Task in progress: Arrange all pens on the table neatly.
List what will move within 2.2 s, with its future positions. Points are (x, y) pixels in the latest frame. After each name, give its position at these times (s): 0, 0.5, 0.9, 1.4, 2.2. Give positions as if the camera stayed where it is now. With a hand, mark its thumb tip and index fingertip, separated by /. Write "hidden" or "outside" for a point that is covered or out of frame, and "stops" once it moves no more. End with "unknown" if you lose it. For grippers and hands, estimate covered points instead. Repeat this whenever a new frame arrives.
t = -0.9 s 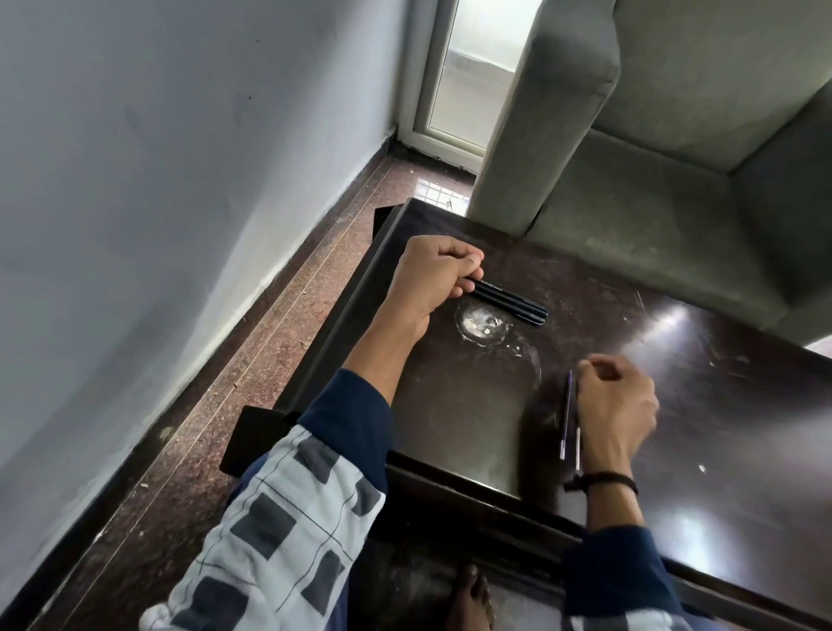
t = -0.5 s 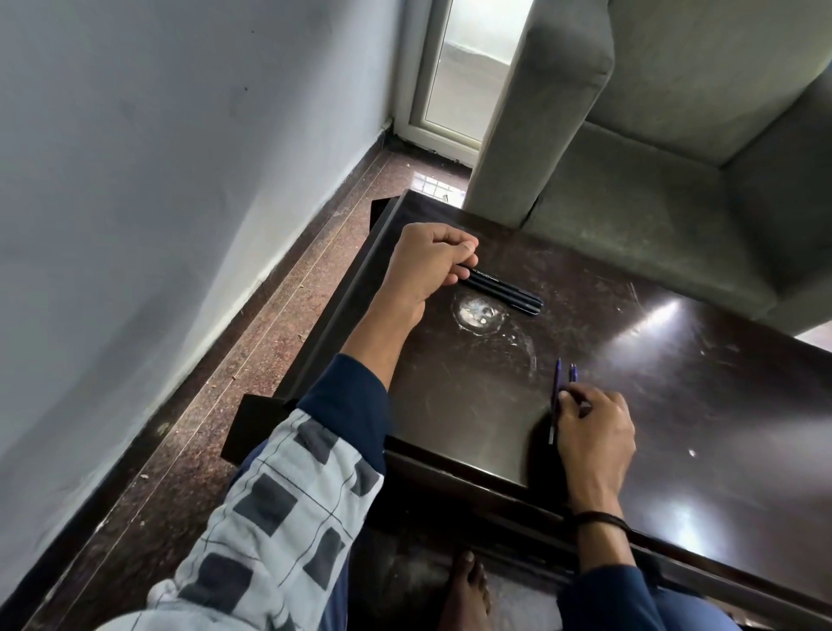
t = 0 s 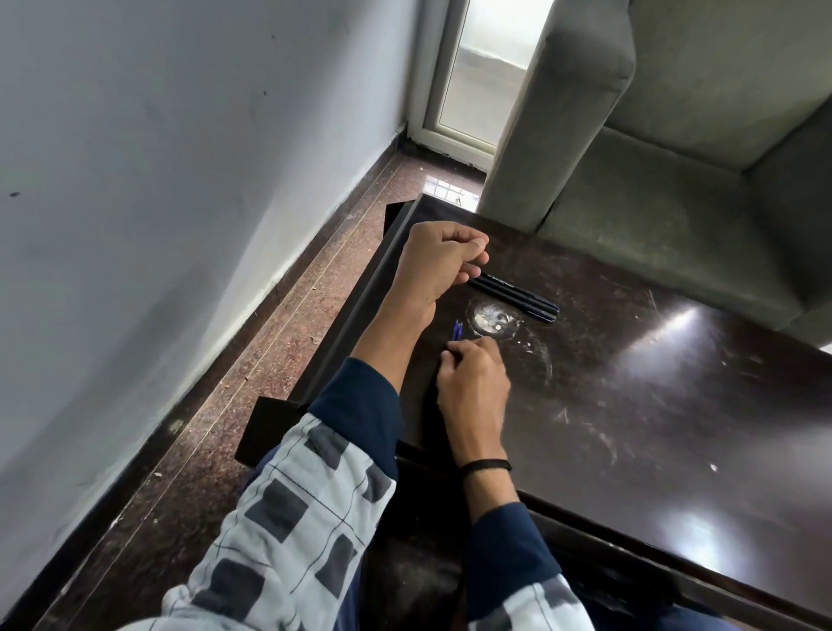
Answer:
bunch of thin blue pens: (454, 351) (450, 370) stops
bunch of black pens: (516, 297) (516, 297) (495, 289) (511, 307) (567, 388)
left hand: (475, 244)/(484, 244) (474, 242)/(483, 242) (473, 243)/(480, 242) (475, 332)/(478, 324) (455, 347)/(462, 334)
right hand: (451, 350)/(451, 347) (484, 326)/(482, 323) (506, 286)/(503, 271) (524, 306)/(509, 297) (581, 399)/(552, 399)

